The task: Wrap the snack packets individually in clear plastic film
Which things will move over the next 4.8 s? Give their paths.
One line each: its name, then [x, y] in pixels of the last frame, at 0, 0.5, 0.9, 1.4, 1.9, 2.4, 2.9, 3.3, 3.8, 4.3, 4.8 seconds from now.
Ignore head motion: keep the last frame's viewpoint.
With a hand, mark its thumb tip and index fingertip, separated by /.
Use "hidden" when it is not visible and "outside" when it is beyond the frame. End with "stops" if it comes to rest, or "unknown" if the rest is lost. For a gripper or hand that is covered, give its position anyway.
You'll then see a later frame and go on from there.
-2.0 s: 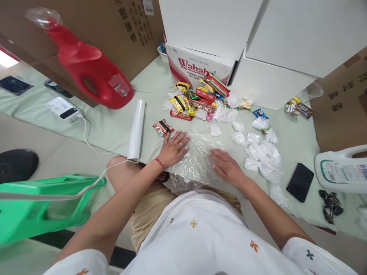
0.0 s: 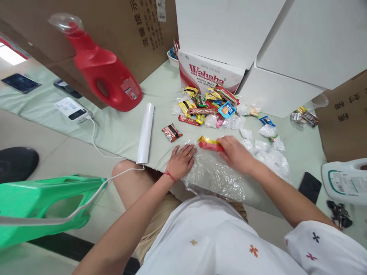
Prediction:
clear plastic film sheet: [217, 173] [217, 173] [217, 173] [217, 173] [217, 173] [217, 173] [217, 173] [214, 166] [210, 156] [202, 151] [203, 162]
red and yellow snack bar: [210, 144] [208, 165] [208, 165] [208, 165] [208, 165] [208, 165] [208, 165] [208, 165] [208, 165] [208, 165] hidden
brown snack bar: hidden hidden [200, 132] [199, 157] [206, 155] [206, 155] [206, 155] [206, 155] [206, 155] [206, 155] hidden
yellow snack bar: hidden hidden hidden hidden [203, 113] [207, 145] [209, 161] [209, 161] [209, 161] [209, 161] [202, 163]
left hand: [193, 158]/[197, 150] [190, 158]/[198, 149] [191, 158]/[197, 149] [189, 157]/[196, 148] [189, 157]/[196, 149] [189, 156]/[196, 148] [179, 192]/[192, 186] [184, 183]/[185, 185] [181, 150]/[181, 150] [203, 165]/[209, 160] [196, 162]/[200, 162]
right hand: [218, 150]/[214, 142] [201, 113]/[202, 109] [210, 134]/[209, 130] [206, 168]/[201, 156] [205, 120]/[199, 118] [209, 149]/[211, 147] [238, 187]/[223, 181] [233, 198]/[227, 197] [233, 153]/[231, 152] [203, 144]/[201, 136] [204, 165]/[197, 160]

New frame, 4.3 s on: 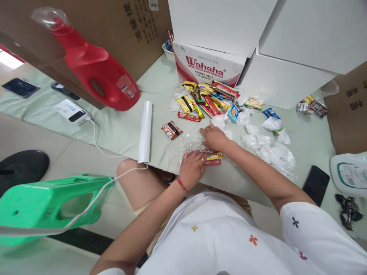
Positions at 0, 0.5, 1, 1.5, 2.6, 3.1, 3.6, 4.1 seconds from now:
clear plastic film sheet: [202, 149] [204, 160] [203, 160] [210, 160] [218, 167] [215, 165] [212, 165] [213, 162]
yellow snack bar: [213, 157] [203, 161] [201, 160] hidden hidden hidden hidden hidden
left hand: [205, 162]/[211, 157] [198, 160]/[202, 159] [191, 151]/[185, 154] [203, 156]/[202, 151] [208, 159]/[214, 156] [211, 157]/[212, 157] [205, 156]/[211, 154] [208, 170]/[210, 153]
right hand: [205, 140]/[202, 133] [206, 163]/[199, 158] [207, 164]/[197, 163] [215, 165]/[206, 165] [217, 164]/[213, 166] [224, 161]/[217, 156] [216, 172]/[207, 163] [222, 166]/[210, 158]

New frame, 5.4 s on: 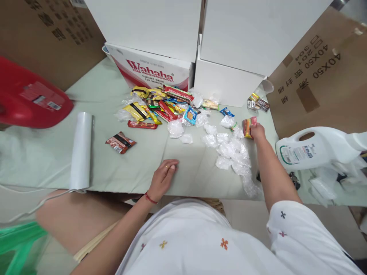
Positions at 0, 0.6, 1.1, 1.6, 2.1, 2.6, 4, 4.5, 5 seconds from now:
clear plastic film sheet: [249, 127] [248, 124] [249, 104] stops
clear plastic film sheet: hidden hidden [219, 136] [206, 134] [193, 165] [190, 168] [190, 169] [191, 169] [204, 173]
left hand: [174, 166]/[180, 164] [177, 170]/[181, 167] [179, 171]/[183, 167] [184, 166]/[181, 159] [182, 173]/[180, 172] [171, 175]/[172, 174] [179, 171]/[176, 180] [154, 173]/[153, 178] [201, 195]/[193, 170]
right hand: [251, 120]/[250, 123] [248, 134]/[248, 128] [251, 105]/[252, 102] [209, 131]/[211, 133] [207, 154]/[211, 156] [202, 158]/[204, 158] [201, 167]/[204, 166] [214, 164]/[218, 164] [216, 165]/[219, 165]

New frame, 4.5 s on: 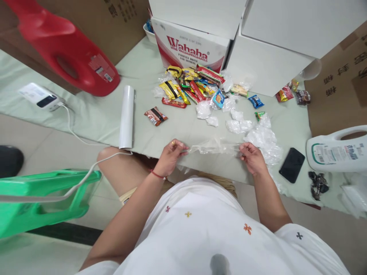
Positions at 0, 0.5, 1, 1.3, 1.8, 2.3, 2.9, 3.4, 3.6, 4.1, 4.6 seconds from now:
clear plastic film sheet: [214, 148] [226, 155] [223, 144] [225, 144] [222, 137] [204, 147] [208, 144] [209, 147] [209, 152] [206, 156] [209, 152]
left hand: [185, 144]/[182, 149] [223, 172]/[217, 148] [191, 136]/[189, 140] [208, 146]/[203, 153] [196, 132]/[191, 140] [186, 136]/[185, 144] [171, 126]/[170, 135] [194, 145]/[187, 151] [187, 156]/[179, 161] [174, 143]/[173, 146] [196, 129]/[195, 131]
right hand: [239, 147]/[241, 148] [240, 148]/[243, 149] [243, 139]/[246, 141] [243, 140]/[245, 142] [257, 132]/[256, 134] [221, 135]/[222, 140] [244, 141]/[246, 143] [233, 146]/[235, 150] [238, 146]/[241, 149] [239, 150]/[242, 154] [241, 149]/[244, 153]

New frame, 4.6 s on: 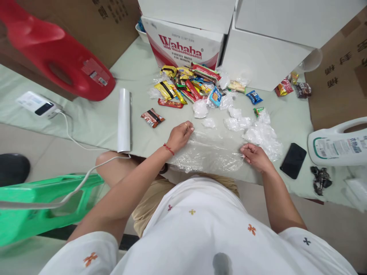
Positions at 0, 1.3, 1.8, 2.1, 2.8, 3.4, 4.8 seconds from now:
heap of crumpled plastic film: [261, 135] [261, 135] [260, 133] [256, 123] [263, 110] stops
left hand: [193, 129]/[193, 131] [186, 162]/[190, 150] unknown
right hand: [240, 148]/[243, 151] [199, 118]/[195, 112] [253, 117]/[252, 108] [247, 141]/[270, 132] [277, 146]/[286, 134] [240, 110]/[243, 99] [206, 107]/[208, 101]

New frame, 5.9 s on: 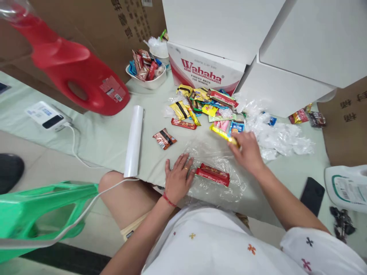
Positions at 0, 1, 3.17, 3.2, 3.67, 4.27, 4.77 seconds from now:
slim yellow snack bar: [224, 135] [217, 162] stops
white plastic bowl: [147, 75] hidden [346, 143] [342, 140] [352, 149] [324, 124] [324, 126]
heap of crumpled plastic film: [278, 137] [278, 137] [264, 127] [264, 128] [266, 142] stops
flat red snack packet: [183, 124] [183, 124] [183, 124] [183, 124] [183, 124] [183, 124] [191, 136]
right hand: [227, 141]/[226, 135] [244, 162]/[242, 159] [338, 154]/[336, 159] [332, 150]/[330, 155] [325, 158]/[322, 160] [301, 123]/[308, 117] [199, 138]/[196, 134]

